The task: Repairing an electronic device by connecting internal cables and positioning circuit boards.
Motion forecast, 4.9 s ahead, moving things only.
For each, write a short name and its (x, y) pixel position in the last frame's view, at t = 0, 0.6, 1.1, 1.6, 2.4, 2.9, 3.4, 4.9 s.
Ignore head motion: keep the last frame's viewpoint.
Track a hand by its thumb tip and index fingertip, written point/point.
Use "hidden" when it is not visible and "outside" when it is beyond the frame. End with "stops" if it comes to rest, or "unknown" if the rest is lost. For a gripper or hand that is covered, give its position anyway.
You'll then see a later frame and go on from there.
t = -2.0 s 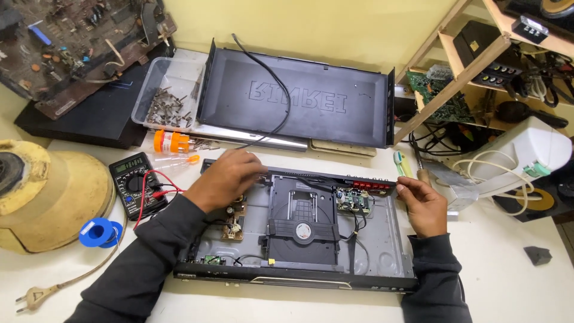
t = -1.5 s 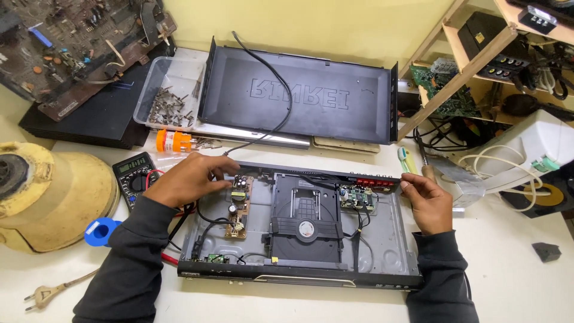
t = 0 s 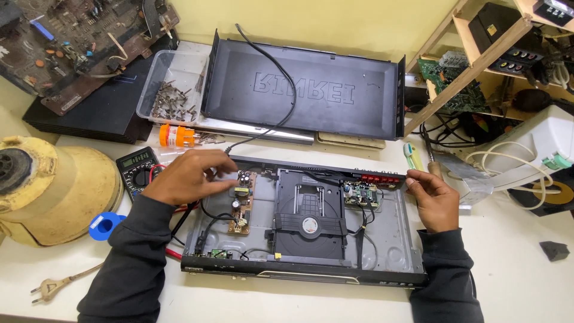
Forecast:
left hand: (233, 184)/(236, 174) (231, 213)/(243, 208) (247, 181)/(255, 176) (195, 138)/(200, 124) (219, 168)/(231, 152) (224, 165)/(230, 155) (222, 161)/(230, 155) (218, 155)/(224, 151)
right hand: (408, 181)/(411, 171) (408, 180)/(412, 171) (408, 180)/(411, 170) (408, 180)/(411, 171) (408, 180)/(411, 171) (408, 181)/(410, 172) (408, 182)/(411, 172) (295, 161)/(301, 162)

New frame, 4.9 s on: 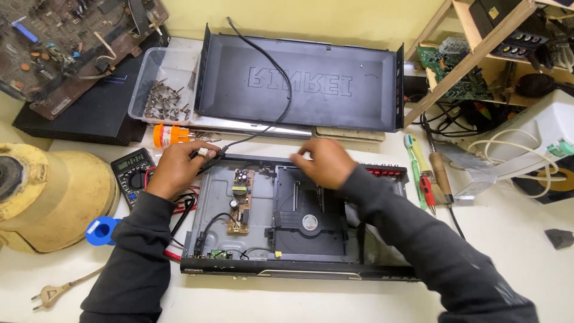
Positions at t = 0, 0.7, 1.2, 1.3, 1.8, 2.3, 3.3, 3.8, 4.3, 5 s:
black power cable with white connector: (285, 111) (286, 108) (286, 108) (285, 107) (286, 107) (283, 102) (256, 89) (270, 115) (288, 116) (286, 115)
left hand: (213, 153)/(219, 148) (212, 152)/(213, 147) (212, 153)/(213, 149) (212, 152)/(212, 149) (212, 152)/(214, 149) (213, 152)/(215, 148) (212, 142)/(220, 122) (194, 153)/(212, 141) (221, 136)/(208, 119) (199, 111)/(200, 106)
right hand: (292, 156)/(298, 157) (216, 144)/(232, 157) (217, 148)/(227, 155) (217, 147)/(227, 154) (219, 147)/(228, 153) (214, 133)/(222, 141) (258, 122)/(265, 90) (266, 74)/(289, 30) (279, 63)/(246, 89) (317, 116)/(293, 90)

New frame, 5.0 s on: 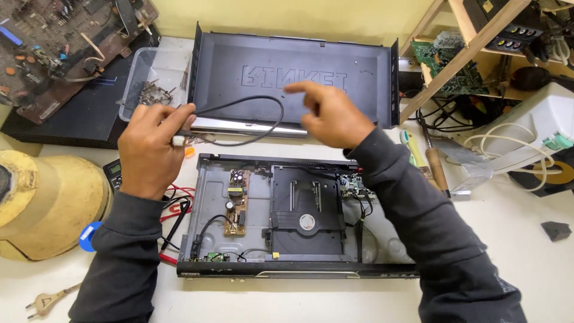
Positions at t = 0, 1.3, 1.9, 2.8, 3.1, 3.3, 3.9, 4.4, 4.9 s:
black power cable with white connector: (280, 118) (347, 91) (449, 130) (445, 182) (482, 165) stops
left hand: (192, 114)/(192, 109) (254, 128)/(227, 76) (210, 142)/(193, 111) (221, 159)/(218, 148) (221, 161)/(217, 147) (221, 159)/(218, 148) (223, 161)/(217, 149) stops
right hand: (312, 116)/(287, 90) (369, 99)/(379, 100) (454, 140)/(475, 142) (455, 119)/(452, 109) (419, 154)/(396, 142) (386, 168)/(378, 153) (385, 186)/(384, 173) (371, 190)/(368, 185) (389, 196)/(388, 191)

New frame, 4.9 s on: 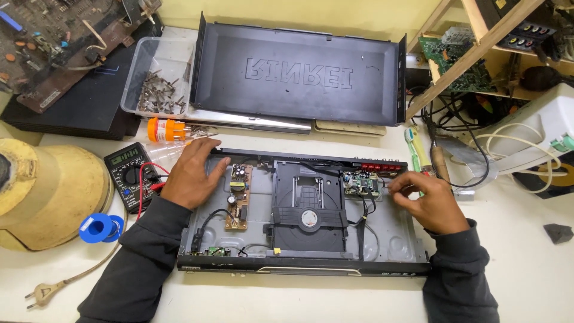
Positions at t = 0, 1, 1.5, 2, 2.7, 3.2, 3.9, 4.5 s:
right hand: (392, 194)/(391, 189) (386, 197)/(385, 193) (384, 199)/(387, 199) (382, 199)/(386, 198) (385, 199)/(385, 192) (384, 198)/(387, 195) stops

